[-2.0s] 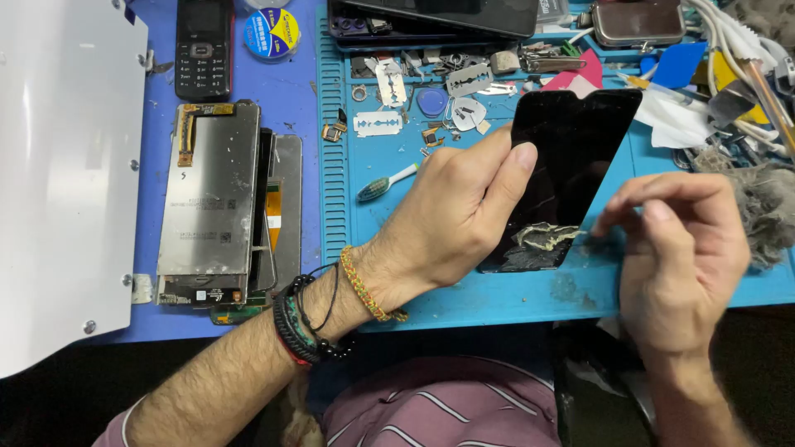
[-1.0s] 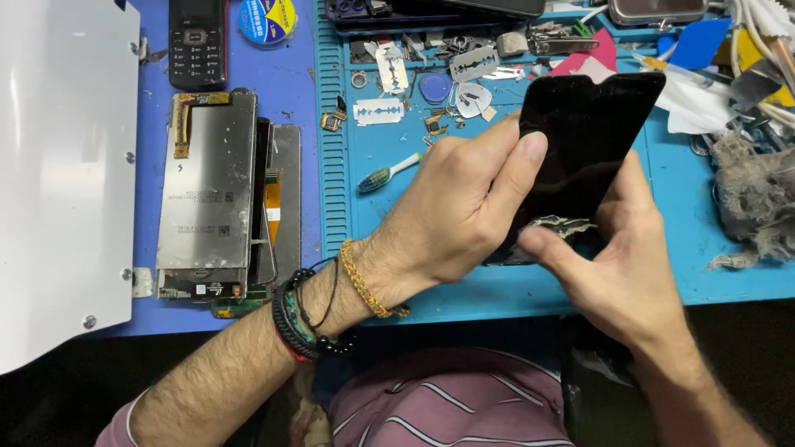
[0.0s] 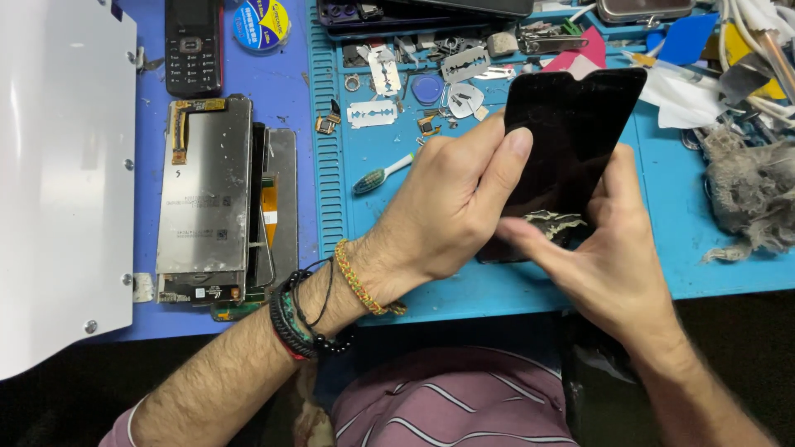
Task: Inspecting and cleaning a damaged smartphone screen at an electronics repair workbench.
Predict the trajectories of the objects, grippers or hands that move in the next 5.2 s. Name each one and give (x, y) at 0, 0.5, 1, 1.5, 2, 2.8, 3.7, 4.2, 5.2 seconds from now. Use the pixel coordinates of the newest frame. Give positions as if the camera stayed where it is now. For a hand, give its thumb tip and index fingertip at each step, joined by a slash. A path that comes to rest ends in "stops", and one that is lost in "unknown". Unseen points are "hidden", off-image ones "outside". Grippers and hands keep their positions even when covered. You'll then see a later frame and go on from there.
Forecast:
left hand: (522, 143)/(513, 168) (524, 140)/(515, 170) (529, 139)/(529, 164) (527, 139)/(520, 167) (529, 140)/(516, 171) (525, 142)/(515, 172) (526, 146)/(523, 164) (533, 154)/(537, 146) (527, 146)/(510, 180)
right hand: (504, 223)/(559, 145) (526, 209)/(541, 159) (532, 226)/(545, 163) (537, 222)/(542, 164) (535, 223)/(538, 181) (566, 219)/(546, 175) (547, 222)/(544, 199) (548, 217)/(560, 203) (549, 219)/(556, 213)

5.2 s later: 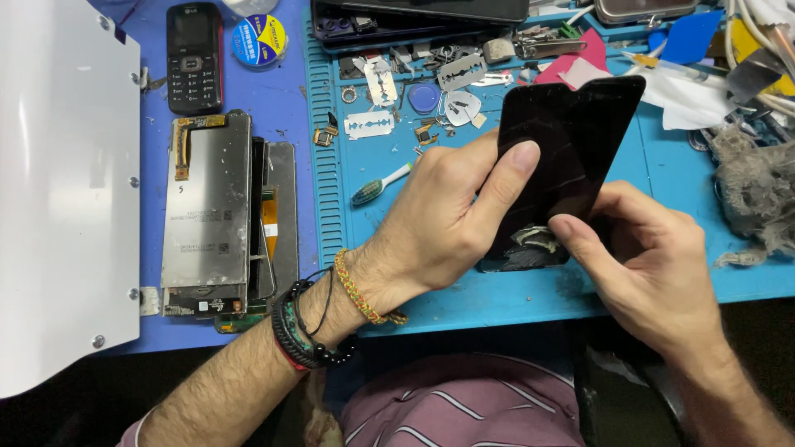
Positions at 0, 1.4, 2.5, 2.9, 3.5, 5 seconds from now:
left hand: (527, 154)/(512, 187) (526, 155)/(521, 179) (522, 157)/(513, 187) (522, 159)/(513, 186) (523, 163)/(499, 201) (531, 161)/(496, 206)
right hand: (556, 224)/(563, 217) (540, 233)/(551, 176) (529, 245)/(542, 201) (523, 235)/(542, 201) (523, 230)/(539, 205) (530, 247)/(539, 191)

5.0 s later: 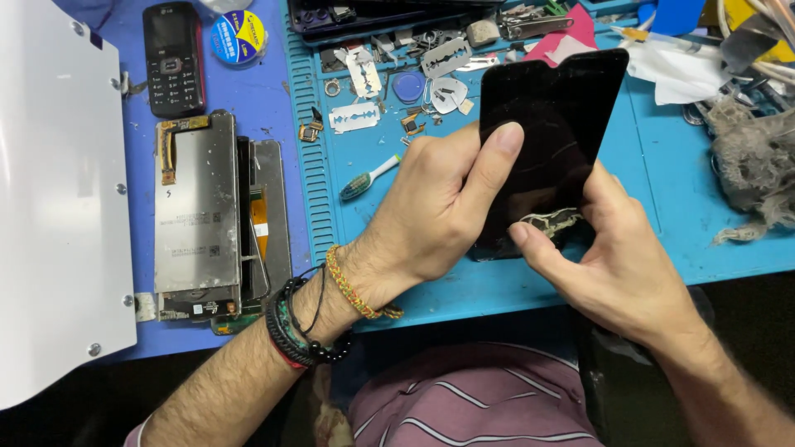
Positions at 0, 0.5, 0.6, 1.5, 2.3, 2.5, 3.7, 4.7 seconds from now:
black smartphone screen panel: (543, 151) (543, 152) (544, 152) (543, 154) (543, 154) (545, 155) (535, 174) (533, 165)
left hand: (510, 139)/(481, 189) (509, 137)/(476, 186) (512, 137)/(481, 188) (511, 140)/(481, 187) (512, 140)/(484, 184) (513, 139)/(482, 186) (517, 140)/(477, 195) (507, 145)/(466, 196)
right hand: (520, 229)/(526, 173) (521, 228)/(531, 163) (522, 229)/(530, 165) (523, 217)/(530, 184) (536, 223)/(531, 195) (542, 229)/(536, 197) (550, 223)/(552, 228) (571, 199)/(576, 225)

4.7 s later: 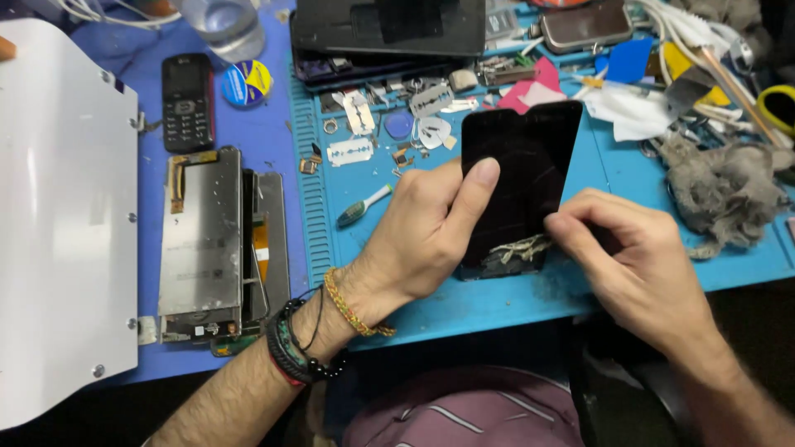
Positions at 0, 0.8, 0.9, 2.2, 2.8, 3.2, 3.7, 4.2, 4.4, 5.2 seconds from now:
black smartphone screen panel: (514, 189) (513, 185) (515, 186) (534, 163) (525, 180) (533, 178) (526, 181) stops
left hand: (489, 170)/(456, 215) (486, 169)/(459, 213) (487, 171)/(459, 212) (511, 187)/(515, 152) (503, 204)/(504, 188) (518, 196)/(520, 157) (514, 202)/(496, 201) (512, 202)/(487, 207) stops
right hand: (550, 219)/(556, 242) (544, 231)/(551, 240) (543, 238)/(551, 245) (564, 213)/(573, 213) (560, 229)/(572, 229) (560, 234)/(573, 233) (565, 245)/(567, 229) (549, 255)/(565, 235) (587, 264)/(575, 208) (605, 247)/(604, 263)

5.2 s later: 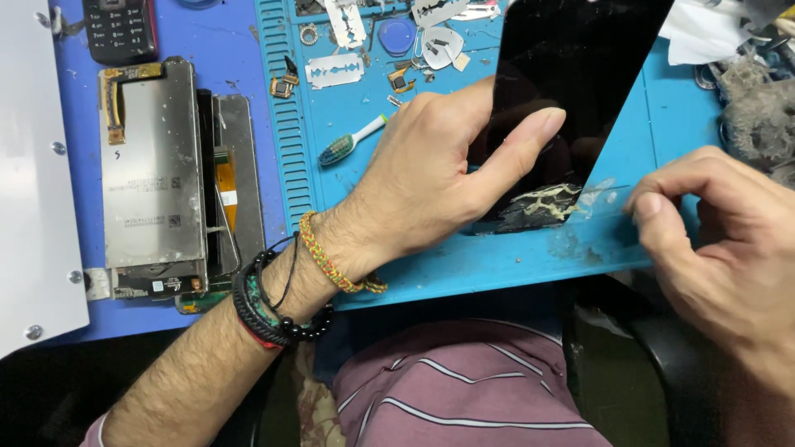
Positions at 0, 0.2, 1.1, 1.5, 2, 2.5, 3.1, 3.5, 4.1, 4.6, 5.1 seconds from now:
left hand: (548, 126)/(514, 138) (547, 126)/(510, 139) (544, 126)/(511, 137) (541, 127)/(513, 139) (548, 128)/(515, 145) (548, 133)/(510, 149) (554, 138)/(522, 137) (556, 140)/(520, 148) (543, 135)/(506, 143) stops
right hand: (641, 190)/(638, 209) (626, 192)/(633, 220) (613, 183)/(616, 191) (582, 173)/(590, 171) (570, 193)/(583, 184) (571, 189)/(575, 183) (578, 170)/(596, 191) (577, 171)/(598, 188) (577, 188)/(587, 186) (575, 185)/(590, 192) (572, 178)/(585, 189)

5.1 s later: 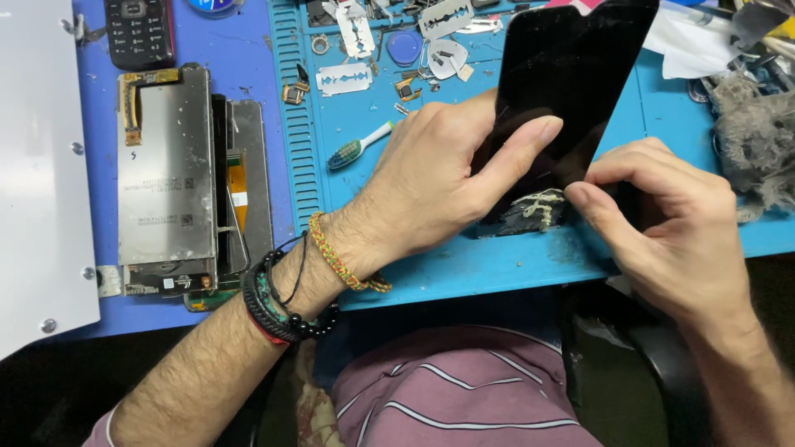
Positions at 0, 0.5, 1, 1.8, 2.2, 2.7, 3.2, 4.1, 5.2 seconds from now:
right hand: (574, 183)/(586, 194) (573, 181)/(586, 198) (590, 196)/(590, 174) (564, 192)/(574, 192) (571, 198)/(571, 187) (563, 207)/(578, 193) (563, 203)/(583, 192) (576, 191)/(585, 191) (564, 210)/(573, 193)

